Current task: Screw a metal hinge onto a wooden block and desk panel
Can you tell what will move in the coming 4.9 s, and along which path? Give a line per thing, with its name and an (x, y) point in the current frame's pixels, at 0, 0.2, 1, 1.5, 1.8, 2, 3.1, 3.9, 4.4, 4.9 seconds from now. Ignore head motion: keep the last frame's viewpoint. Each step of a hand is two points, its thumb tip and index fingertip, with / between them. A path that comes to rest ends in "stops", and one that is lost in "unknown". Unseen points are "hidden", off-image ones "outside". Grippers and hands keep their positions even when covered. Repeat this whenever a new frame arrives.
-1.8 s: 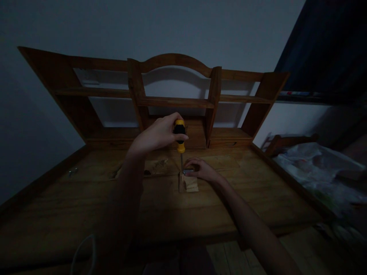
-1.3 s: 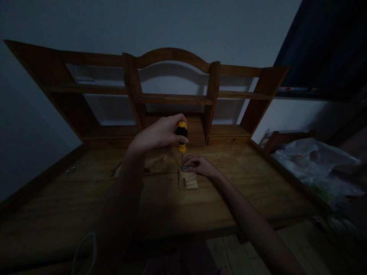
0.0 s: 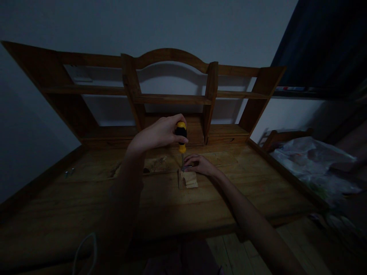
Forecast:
yellow and black screwdriver: (182, 140) (182, 140) (185, 143) (181, 146) (182, 147) (181, 141) (183, 139) stops
left hand: (188, 140)/(184, 130) (188, 140)/(184, 129) (196, 137)/(189, 131) (195, 130)/(189, 133) (189, 130)/(188, 133) (186, 130)/(187, 131) (191, 128)/(185, 127) (190, 139)/(193, 130) (194, 137)/(195, 129) (197, 133)/(197, 129)

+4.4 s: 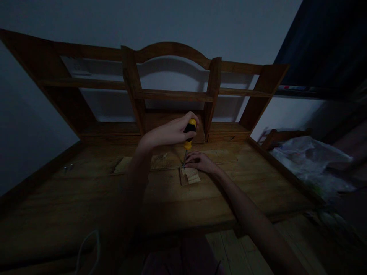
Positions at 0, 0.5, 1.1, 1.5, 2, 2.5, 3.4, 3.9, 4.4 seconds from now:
yellow and black screwdriver: (189, 137) (188, 137) (187, 137) (185, 136) (185, 136) (186, 136) (187, 137) (183, 137) (182, 137)
left hand: (196, 134)/(198, 126) (199, 130)/(199, 126) (196, 134)/(192, 125) (189, 134)/(193, 123) (190, 132)/(193, 121) (194, 125)/(191, 124) (193, 131)/(197, 127) (194, 120)/(185, 122) (192, 130)/(186, 123)

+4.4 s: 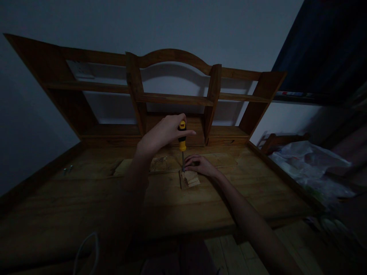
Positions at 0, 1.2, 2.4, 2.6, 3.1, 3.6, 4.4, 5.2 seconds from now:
yellow and black screwdriver: (182, 140) (189, 140) (188, 137) (189, 131) (180, 124) (176, 122) (158, 154) hidden
small wooden block: (190, 180) (190, 180) (189, 179) (189, 180) (189, 180) (190, 179) (189, 181) (189, 169)
left hand: (193, 133)/(187, 127) (198, 140)/(195, 129) (195, 137)/(194, 124) (198, 130)/(194, 116) (190, 122)/(185, 107) (187, 121)/(181, 106) (150, 166)/(162, 155) (172, 174)/(176, 171)
right hand: (186, 170)/(184, 168) (186, 173)/(185, 168) (185, 172)/(185, 168) (183, 170)/(184, 169) (182, 171)/(183, 170) (184, 170)/(185, 169) (186, 170)/(185, 170) (188, 162)/(187, 159)

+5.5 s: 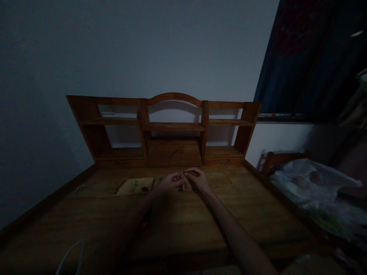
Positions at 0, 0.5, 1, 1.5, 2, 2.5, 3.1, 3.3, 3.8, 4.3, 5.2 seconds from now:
small wooden block: (186, 183) (177, 180) (178, 181) (178, 181) (178, 181) (176, 184) stops
left hand: (185, 179)/(183, 182) (176, 178)/(175, 179) stops
right hand: (185, 175)/(185, 173) (182, 175)/(184, 173) (183, 175)/(183, 180) (183, 175)/(183, 178) (183, 175)/(183, 178) (183, 176)/(184, 177) (183, 177)/(181, 178) (183, 179)/(180, 180) (181, 177)/(183, 178) (182, 177)/(184, 181) (180, 178)/(182, 184)

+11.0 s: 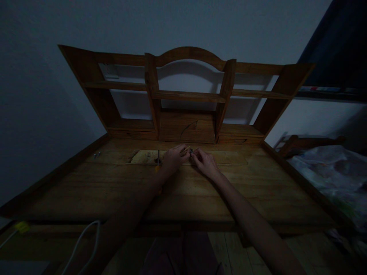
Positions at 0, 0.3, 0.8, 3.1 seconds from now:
right hand: (193, 155)/(193, 156) (193, 155)/(193, 157) (193, 157)/(194, 157) (100, 158)/(103, 157)

